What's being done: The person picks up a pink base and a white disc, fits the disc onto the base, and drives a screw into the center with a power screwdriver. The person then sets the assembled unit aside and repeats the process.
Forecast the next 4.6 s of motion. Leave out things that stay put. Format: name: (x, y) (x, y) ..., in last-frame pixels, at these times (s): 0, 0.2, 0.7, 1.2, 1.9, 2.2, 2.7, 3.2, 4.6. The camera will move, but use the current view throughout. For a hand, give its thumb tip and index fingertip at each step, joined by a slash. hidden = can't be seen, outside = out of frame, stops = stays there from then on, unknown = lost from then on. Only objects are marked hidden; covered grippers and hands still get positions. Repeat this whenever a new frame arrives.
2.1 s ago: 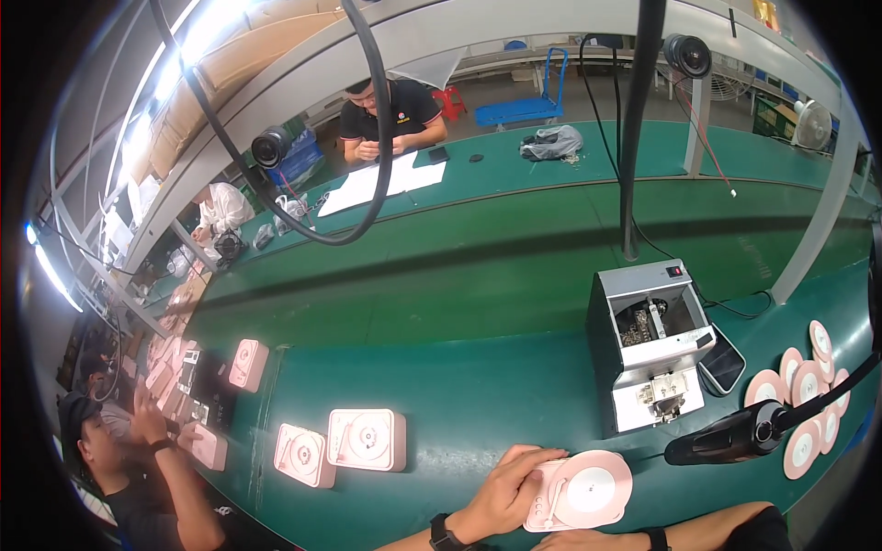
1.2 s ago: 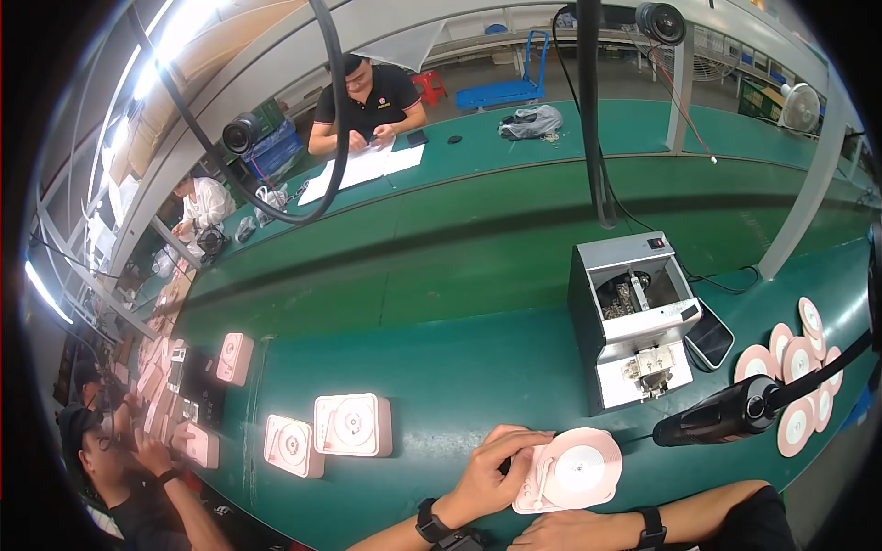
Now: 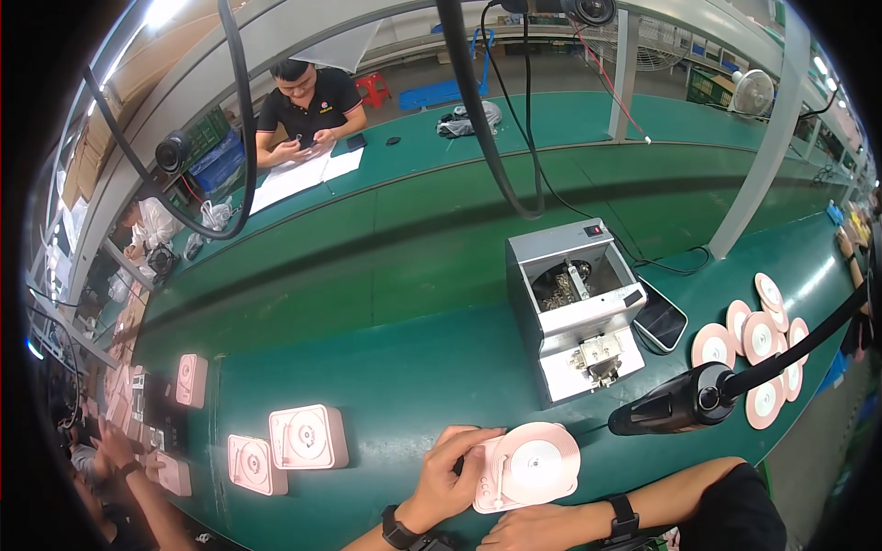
pink turntable unit with disc: (528, 468) (528, 468) (536, 467) (538, 463) (541, 463) (541, 460) (542, 454) (543, 451) (432, 363)
right hand: outside outside outside outside outside/(496, 550) outside outside outside (688, 436)/(703, 421)

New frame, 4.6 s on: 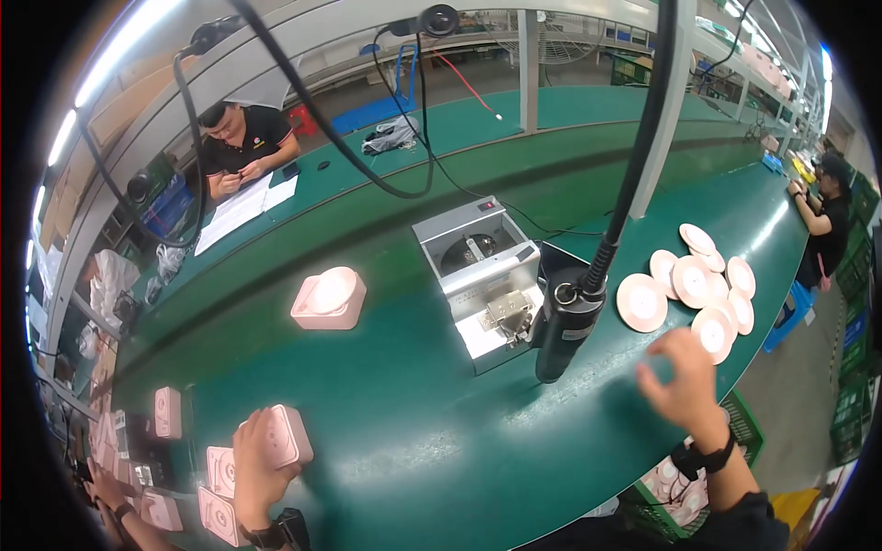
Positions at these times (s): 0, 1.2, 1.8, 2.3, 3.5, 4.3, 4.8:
pink square base: (283, 438) (369, 435) (492, 460) (484, 465) (347, 351) stops
pink square base: (222, 471) (222, 471) (222, 471) (222, 471) (249, 478) (514, 463) (505, 470)
pink-rimmed white disc: (712, 335) (731, 324) (519, 460) (504, 456) (351, 341) stops
pink-rimmed white disc: (641, 302) (641, 302) (641, 302) (641, 302) (635, 359) (561, 454) (520, 452)
left hand: (305, 474)/(267, 411) (373, 477)/(339, 400) (493, 489)/(462, 417) (497, 498)/(448, 421) (250, 440)/(228, 425) (515, 490)/(480, 414) (510, 488)/(470, 417)
right hand: (639, 382)/(650, 364) (708, 332)/(714, 321) (547, 476)/(528, 467) (509, 497)/(502, 437) (646, 382)/(638, 357) (570, 469)/(552, 439) (553, 476)/(558, 429)

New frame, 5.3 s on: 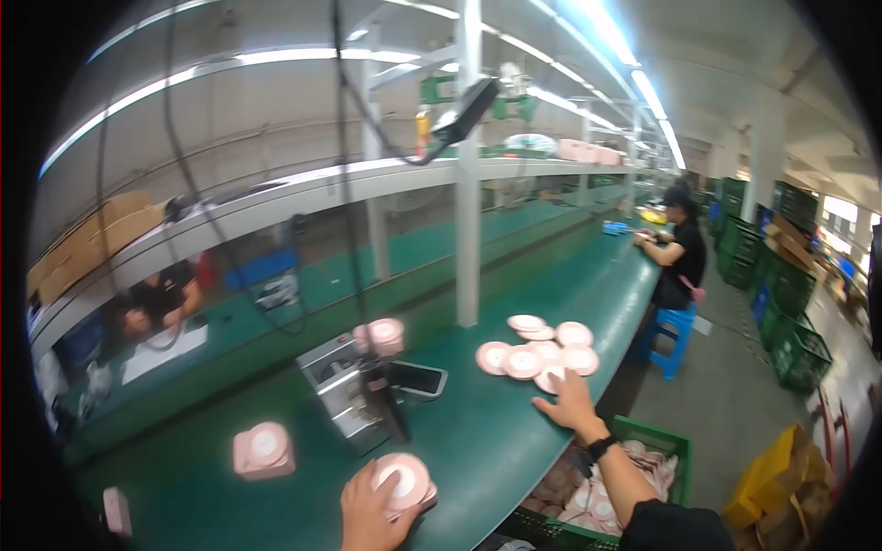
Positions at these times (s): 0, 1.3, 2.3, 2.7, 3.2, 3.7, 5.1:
pink square base: (400, 492) (381, 487) (381, 487) (381, 487) (381, 487) (381, 487) (367, 470)
pink square base: hidden outside outside outside outside outside (287, 509)
pink-rimmed white disc: (400, 481) (390, 477) (390, 477) (390, 477) (390, 477) (390, 477) (369, 465)
pink-rimmed white disc: (551, 376) (569, 384) (364, 543) outside outside outside (285, 489)
black power screwdriver: (382, 395) (382, 395) (382, 395) (382, 395) (382, 395) (393, 387) (347, 375)
left hand: (421, 513)/(391, 471) outside outside/(334, 546) outside/(328, 547) outside/(333, 548) outside (413, 501)/(369, 463)
right hand: (535, 403)/(554, 374) (575, 393)/(573, 367) outside/(373, 537) outside/(363, 545) outside/(396, 538) (389, 409)/(390, 388) (352, 435)/(359, 418)

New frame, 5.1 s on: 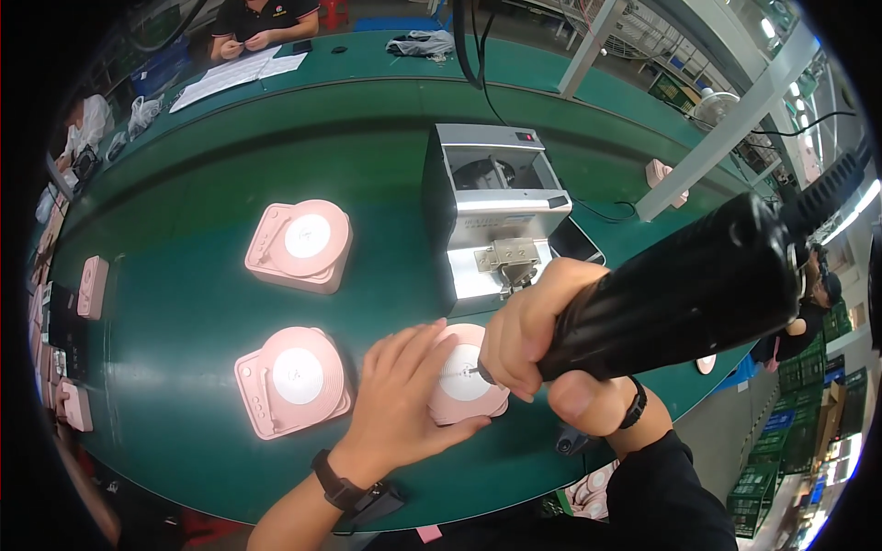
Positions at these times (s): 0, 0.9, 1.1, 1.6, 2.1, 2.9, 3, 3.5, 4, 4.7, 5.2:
pink square base: (299, 247) (299, 247) (299, 247) (299, 247) (308, 250) (447, 389) (452, 388) (444, 389) (446, 390) (337, 174) (337, 174)
pink square base: (458, 377) (447, 390) (433, 421) (314, 160) (403, 154) stops
pink square base: (292, 384) (292, 384) (292, 384) (292, 384) (292, 384) (292, 384) (292, 384) (292, 384) (292, 384) (292, 384) (400, 409)
pink-rimmed white disc: (309, 236) (309, 236) (309, 236) (309, 236) (308, 238) (468, 387) (472, 387) (459, 389) (459, 390) (322, 176) (322, 176)
pink-rimmed white disc: (466, 372) (456, 384) (442, 413) (318, 149) (403, 136) stops
pink-rimmed white disc: (299, 375) (299, 375) (299, 375) (299, 375) (299, 375) (299, 375) (299, 375) (299, 375) (299, 375) (299, 375) (415, 411)
black power screwdriver: (655, 300) (607, 311) (750, 291) (654, 209) (554, 141) (693, 251) (692, 282) (625, 321) (620, 324) (665, 188) (669, 201)
left hand: (475, 420)/(451, 342) (466, 431)/(448, 350) (437, 449)/(421, 364) (310, 184)/(298, 126) (300, 279)/(292, 218) (459, 442)/(448, 354) (469, 439)/(455, 352) (471, 440)/(463, 360) (466, 431)/(460, 348) (301, 374)/(268, 286) (395, 435)/(363, 349)
right hand: (527, 398)/(533, 332) (520, 414)/(515, 347) (780, 334)/(716, 282) (586, 222)/(600, 206) (519, 206)/(536, 181) (571, 383)/(562, 321) (554, 417)/(551, 345) (468, 443)/(485, 379) (476, 432)/(489, 375) (603, 201)/(588, 199) (571, 289)/(561, 262)

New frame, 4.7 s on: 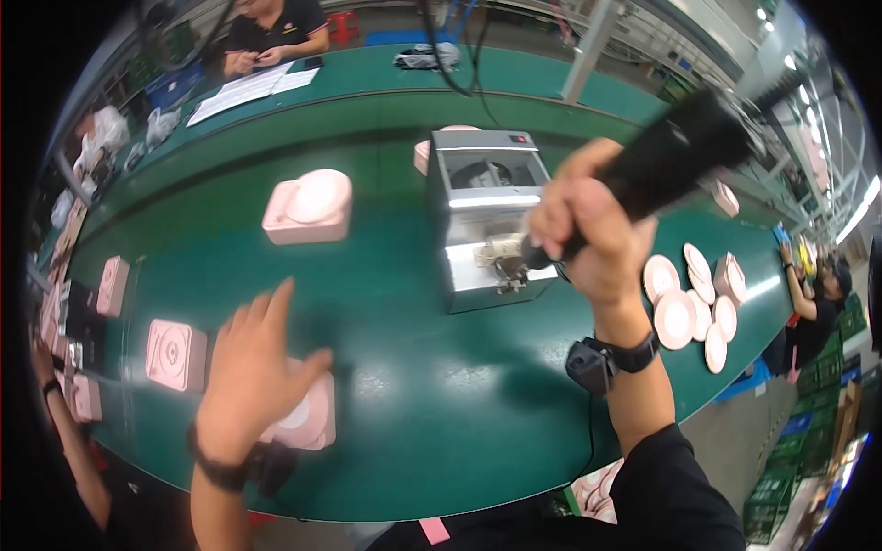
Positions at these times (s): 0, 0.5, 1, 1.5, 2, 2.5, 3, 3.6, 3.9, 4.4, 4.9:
pink square base: (303, 410) (397, 386) (440, 381) (421, 380) (374, 394) (251, 199) stops
pink square base: (176, 355) (176, 355) (176, 355) (176, 355) (176, 355) (190, 355) (283, 344) (481, 417) (483, 422) (465, 415) (472, 413)
pink-rimmed white disc: (295, 409) (387, 382) (452, 382) (442, 385) (398, 386) (256, 181) stops
pink-rimmed white disc: (674, 320) (674, 320) (674, 320) (674, 320) (674, 320) (674, 320) (673, 315) (645, 348) (533, 408) (486, 410) (491, 414)
black power screwdriver: (648, 172) (698, 210) (620, 284) (563, 306) (604, 318) (491, 251) (571, 271) stops
left hand: (313, 365)/(283, 282) (401, 425)/(370, 340) (478, 423)/(457, 344) (484, 413)/(462, 344) (453, 408)/(431, 330) (179, 329)/(160, 323) (243, 323)/(253, 296) (458, 406)/(460, 361) (456, 401)/(456, 357) (444, 396)/(442, 358) (466, 430)/(457, 372)
right hand: (574, 182)/(567, 184) (536, 254)/(535, 238) (496, 388)/(505, 329) (451, 396)/(466, 344) (564, 390)/(532, 329) (434, 313)/(451, 276) (636, 328)/(676, 298) (630, 363)/(632, 336) (525, 414)/(519, 372) (455, 446)/(467, 365) (535, 402)/(571, 342)

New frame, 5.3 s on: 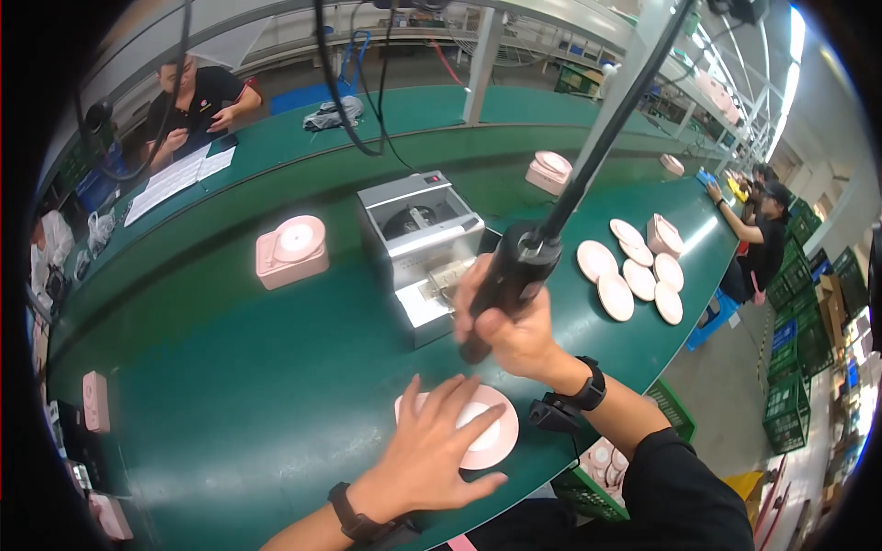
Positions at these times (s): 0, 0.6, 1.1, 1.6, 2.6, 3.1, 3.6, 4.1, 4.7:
pink square base: (452, 426) (453, 433) (460, 427) (434, 384) (429, 382) (431, 383) (434, 385) (430, 382) (297, 319)
pink-rimmed white disc: (480, 426) (469, 422) (467, 416) (431, 371) (430, 367) (432, 367) (433, 372) (429, 369) (293, 310)
black power screwdriver: (507, 285) (513, 185) (541, 182) (522, 268) (522, 273) (517, 277) (507, 281) (495, 269) (477, 274)
left hand: (497, 470)/(502, 408) (489, 472)/(500, 410) (467, 472)/(476, 398) (452, 424)/(423, 359) (440, 403)/(438, 392) (450, 412)/(434, 374) (457, 423)/(432, 366) (457, 420)/(422, 354) (325, 347)/(269, 305)
right hand: (477, 324)/(466, 278) (467, 217)/(484, 187) (477, 241)/(491, 225) (454, 383)/(462, 318) (462, 409)/(455, 328) (473, 401)/(462, 324) (445, 381)/(450, 329) (433, 376)/(435, 330) (432, 336)/(441, 310)

